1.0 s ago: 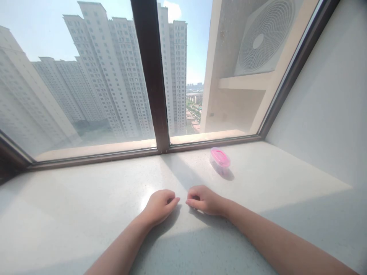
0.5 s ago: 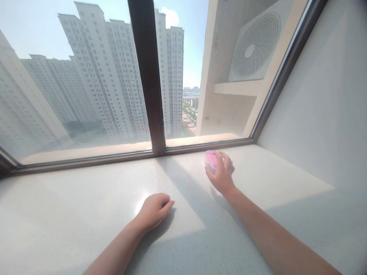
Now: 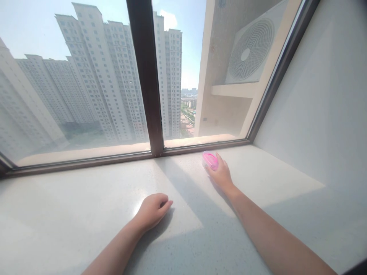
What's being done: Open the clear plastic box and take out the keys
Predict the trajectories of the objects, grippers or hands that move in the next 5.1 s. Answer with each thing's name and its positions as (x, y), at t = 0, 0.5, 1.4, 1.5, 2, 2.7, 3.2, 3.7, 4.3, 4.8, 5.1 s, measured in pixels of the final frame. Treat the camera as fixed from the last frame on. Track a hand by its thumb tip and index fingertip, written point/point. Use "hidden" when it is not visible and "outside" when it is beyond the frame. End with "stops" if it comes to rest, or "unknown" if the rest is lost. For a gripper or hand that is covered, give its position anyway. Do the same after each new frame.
clear plastic box with hinged lid: (210, 163) (202, 165) (184, 201) (183, 201) (179, 205) (178, 207) (178, 209) (178, 212) (177, 214) (176, 209) (175, 209)
pink oval inner tray: (210, 160) (203, 162) (184, 194) (184, 195) (178, 196) (175, 197) (176, 197) (174, 201) (176, 200) (173, 201) (172, 202)
left hand: (171, 201)/(161, 209) (171, 199)/(161, 208) (176, 211)/(182, 204) (176, 211)/(183, 204) (174, 208)/(179, 204) (175, 212)/(181, 204) (177, 210)/(183, 208) (175, 213)/(182, 205) (173, 212)/(179, 209) (176, 214)/(175, 194) (174, 209)/(176, 195)
right hand: (208, 166)/(217, 153) (201, 170)/(208, 155) (186, 210)/(178, 187) (186, 210)/(178, 187) (185, 231)/(175, 187) (180, 219)/(174, 194) (181, 219)/(173, 195) (182, 223)/(173, 199) (180, 224)/(173, 199) (179, 218)/(172, 197) (178, 217)/(171, 196)

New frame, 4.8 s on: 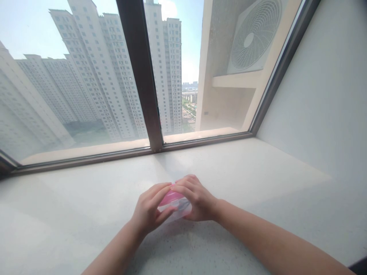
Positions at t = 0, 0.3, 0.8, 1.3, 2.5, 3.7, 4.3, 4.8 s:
clear plastic box with hinged lid: (174, 203) (174, 203) (170, 193) (175, 194) (173, 191) (172, 191) (163, 187) (149, 175)
pink oval inner tray: (171, 196) (171, 196) (170, 191) (176, 195) (173, 191) (179, 182) (178, 182) (178, 192)
bunch of metal keys: hidden hidden hidden hidden hidden (172, 192) (161, 189) (150, 177)
left hand: (175, 208)/(174, 189) (173, 203)/(175, 189) (173, 201)/(163, 177) (175, 207)/(166, 174) (178, 204)/(168, 175) (174, 201)/(168, 176) (171, 194)/(168, 176) (157, 180)/(145, 165)
right hand: (178, 212)/(171, 191) (177, 211)/(169, 191) (179, 217)/(175, 186) (189, 189)/(185, 179) (182, 199)/(181, 202) (191, 187)/(186, 182) (187, 191)/(179, 193) (183, 195)/(177, 198)

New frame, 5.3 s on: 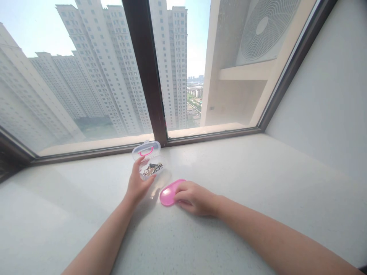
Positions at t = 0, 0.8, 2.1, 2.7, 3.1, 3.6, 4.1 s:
clear plastic box with hinged lid: (150, 167) (136, 161) (142, 161) (141, 159) (140, 144) (148, 153) (151, 152)
bunch of metal keys: (151, 170) (142, 168) (147, 167) stops
left hand: (154, 174)/(144, 157) (124, 173)/(141, 157) (144, 169)/(159, 156) (146, 165)/(155, 161) (143, 150)/(139, 138) (144, 155)/(138, 145) (147, 155)/(141, 147)
right hand: (179, 204)/(175, 205) (177, 202)/(175, 204) (177, 202)/(173, 204) (177, 202)/(172, 203) (177, 203)/(174, 203) (177, 203)/(172, 203) (179, 206)/(166, 206)

